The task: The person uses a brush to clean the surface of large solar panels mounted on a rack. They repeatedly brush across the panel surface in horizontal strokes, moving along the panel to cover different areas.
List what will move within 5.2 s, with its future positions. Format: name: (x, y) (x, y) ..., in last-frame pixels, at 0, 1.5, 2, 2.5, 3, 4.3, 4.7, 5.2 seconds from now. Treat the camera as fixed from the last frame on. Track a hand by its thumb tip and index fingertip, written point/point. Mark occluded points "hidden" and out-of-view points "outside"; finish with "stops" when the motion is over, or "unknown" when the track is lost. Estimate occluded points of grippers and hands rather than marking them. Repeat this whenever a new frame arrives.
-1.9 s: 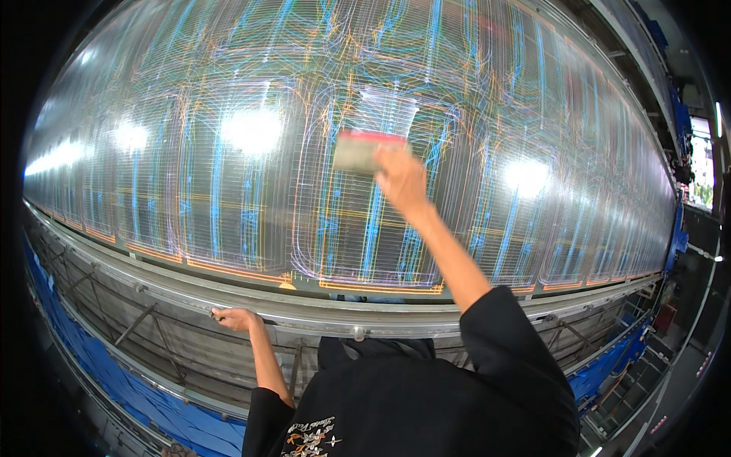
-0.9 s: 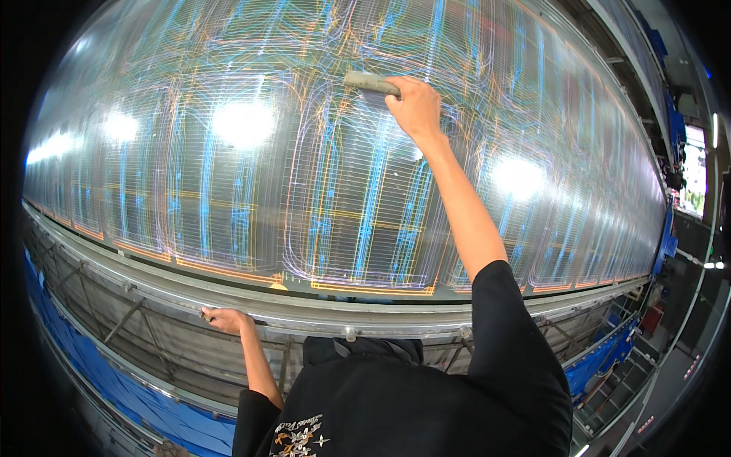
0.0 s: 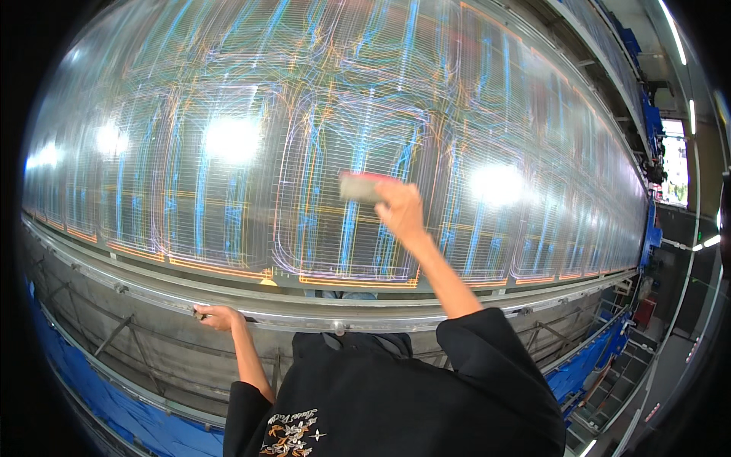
hand scraper brush with red edge: (370, 189) (495, 145) (491, 178) (487, 224) (544, 241) (547, 223) (552, 200) (566, 175)
left hand: (194, 304)/(202, 311) (319, 325)/(319, 327) (315, 334)/(312, 336) (323, 324)/(322, 326) (315, 330)/(309, 313) (431, 332)/(420, 331) (429, 333)/(418, 333) (435, 327)/(422, 327)
right hand: (381, 203)/(378, 188) (502, 157)/(501, 147) (502, 190)/(499, 178) (492, 237)/(492, 226) (548, 251)/(551, 242) (551, 229)/(551, 221) (553, 211)/(555, 203) (571, 183)/(568, 177)

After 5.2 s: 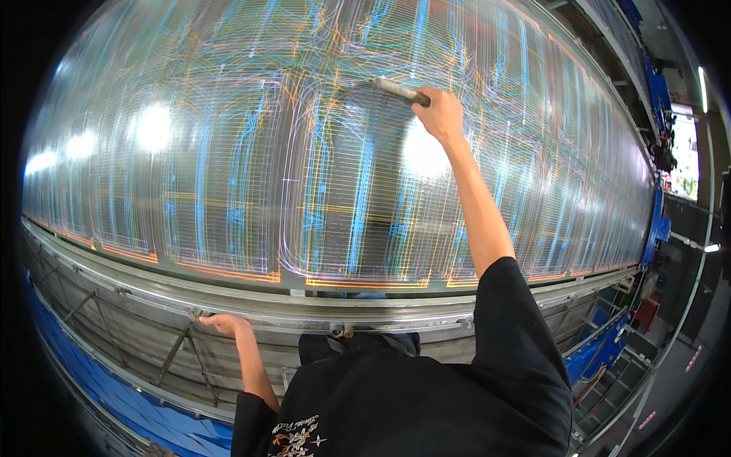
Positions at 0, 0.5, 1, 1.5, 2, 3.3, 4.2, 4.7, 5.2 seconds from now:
hand scraper brush with red edge: (401, 91) (385, 232) (516, 221) (501, 151) (493, 168) (502, 205) (539, 223) (586, 216) (575, 204)
left hand: (199, 318)/(219, 317) (198, 311)/(214, 306) (214, 324)/(220, 310) (319, 332)/(316, 328) (319, 335)/(311, 333) (319, 336)/(313, 340) (324, 319)/(327, 317) (399, 333)/(377, 315) (447, 323)/(430, 322)
right hand: (418, 105)/(412, 94) (404, 248)/(403, 230) (522, 240)/(523, 226) (502, 164)/(506, 153) (503, 180)/(500, 171) (510, 217)/(510, 206) (546, 238)/(544, 232) (586, 231)/(581, 217) (582, 216)/(579, 202)

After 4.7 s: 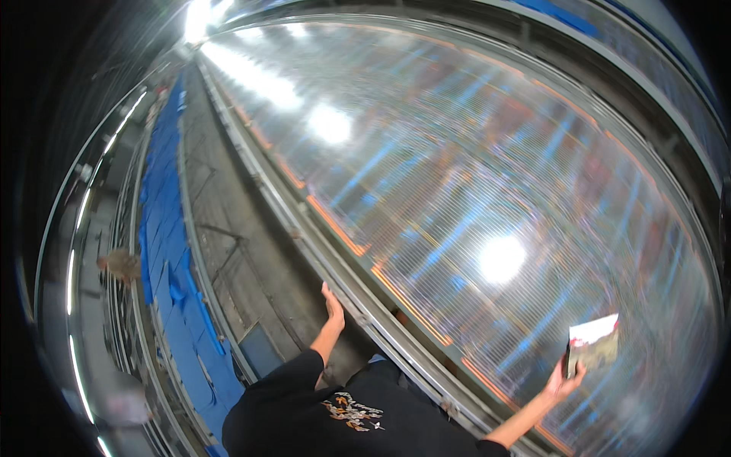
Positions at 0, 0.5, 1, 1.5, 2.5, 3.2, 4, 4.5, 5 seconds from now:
hand scraper brush with red edge: (593, 346) (576, 312) (579, 264) (559, 296) (556, 325) (623, 363) (639, 331) (644, 347) (598, 408)
left hand: (322, 282)/(332, 280) (358, 322)/(356, 324) (356, 325)/(354, 329) (354, 327)/(352, 333) (359, 325)/(358, 322) (381, 352)/(386, 348) (434, 410)/(426, 404) (439, 404)/(429, 402) (438, 399)/(435, 396)
right hand: (582, 363)/(587, 348) (583, 336)/(586, 314) (591, 281)/(587, 263) (572, 316)/(569, 295) (565, 346)/(565, 325) (626, 380)/(630, 364) (642, 347)/(643, 331) (647, 363)/(649, 347) (599, 424)/(604, 408)

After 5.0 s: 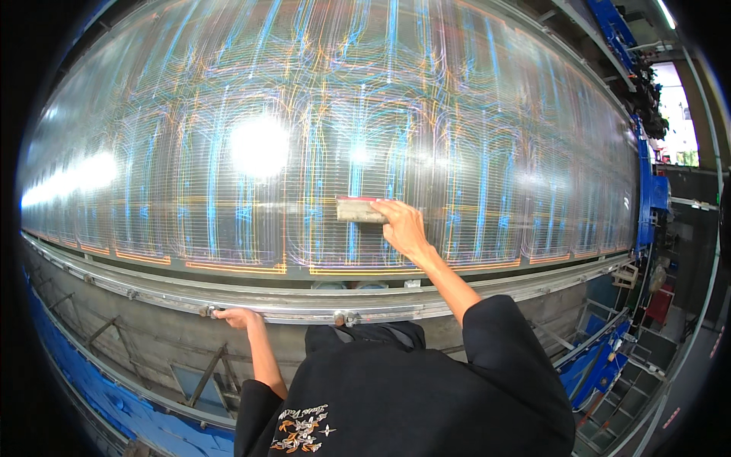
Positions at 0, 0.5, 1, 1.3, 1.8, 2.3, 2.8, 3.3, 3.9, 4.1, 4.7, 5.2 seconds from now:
hand scraper brush with red edge: (364, 209) (468, 206) (478, 140) (476, 120) (490, 131) (481, 161) (476, 206) (539, 224) (547, 160) (550, 143) (559, 152) (563, 154)
left hand: (213, 311)/(228, 309) (220, 313)/(227, 304) (320, 320)/(321, 319) (324, 324)/(329, 324) (324, 322)/(333, 325) (324, 325)/(332, 327) (319, 321)/(325, 320) (324, 314)/(312, 312) (431, 318)/(430, 310) (433, 320)/(436, 311) (439, 319)/(438, 313) (441, 317)/(442, 313)
right hand: (391, 224)/(376, 204) (485, 222)/(479, 203) (488, 157)/(483, 139) (493, 130)/(482, 118) (508, 143)/(499, 128) (501, 173)/(491, 158) (493, 216)/(483, 201) (548, 236)/(546, 223) (553, 168)/(551, 156) (560, 152)/(553, 142) (566, 164)/(562, 152) (570, 166)/(567, 156)

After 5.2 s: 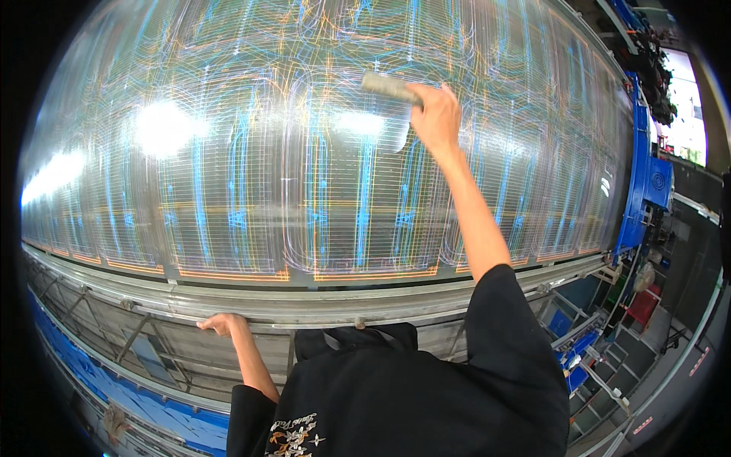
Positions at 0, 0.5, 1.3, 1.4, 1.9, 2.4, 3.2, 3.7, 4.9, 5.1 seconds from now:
hand scraper brush with red edge: (393, 89) (352, 129) (445, 202) (477, 203) (489, 156) (502, 117) (502, 193) (510, 178) (569, 149) (571, 157)
left hand: (197, 323)/(226, 316) (199, 327)/(227, 320) (198, 318)/(211, 305) (209, 323)/(212, 310) (345, 324)/(339, 320) (344, 319)/(339, 317) (340, 324)/(330, 322) (337, 320)/(333, 320) (454, 312)/(438, 309) (454, 309)/(440, 307)
right hand: (417, 111)/(404, 92) (385, 143)/(370, 124) (463, 222)/(459, 204) (490, 216)/(487, 200) (498, 175)/(496, 158) (520, 137)/(514, 122) (517, 200)/(512, 187) (523, 191)/(518, 176) (576, 158)/(573, 146) (576, 169)/(574, 157)

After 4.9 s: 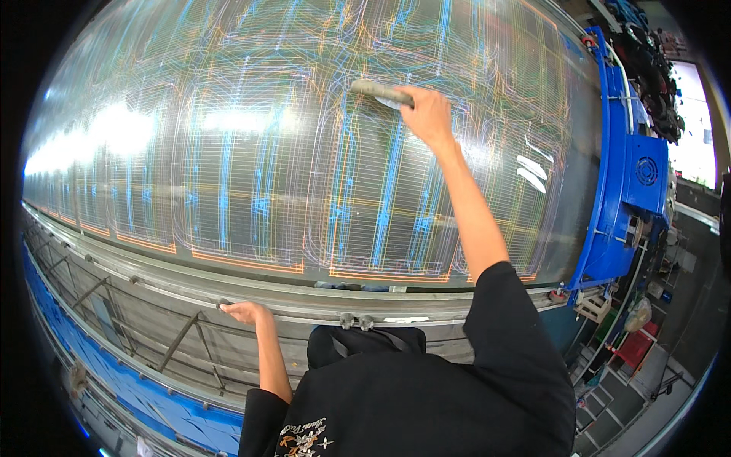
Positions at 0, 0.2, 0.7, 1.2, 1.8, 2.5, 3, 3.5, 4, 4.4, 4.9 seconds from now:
hand scraper brush with red edge: (383, 94) (384, 105) (418, 107) (401, 90) (439, 90) (470, 232) (553, 155) (530, 190) (516, 213) (528, 129) (521, 210)
left hand: (220, 308)/(226, 304) (219, 304)/(228, 302) (218, 305)/(229, 305) (219, 308)/(228, 307) (219, 306)/(229, 304) (214, 296)/(228, 294) (318, 325)/(319, 303) (342, 327)/(338, 318) (346, 326)/(347, 320) (343, 326)/(342, 318) (340, 328)/(338, 320)
right hand: (407, 107)/(397, 88) (407, 125)/(394, 105) (435, 136)/(427, 114) (424, 111)/(412, 91) (450, 115)/(444, 95) (483, 252)/(482, 234) (564, 173)/(564, 158) (543, 202)/(539, 187) (528, 222)/(524, 208) (541, 142)/(535, 129) (539, 216)/(532, 204)

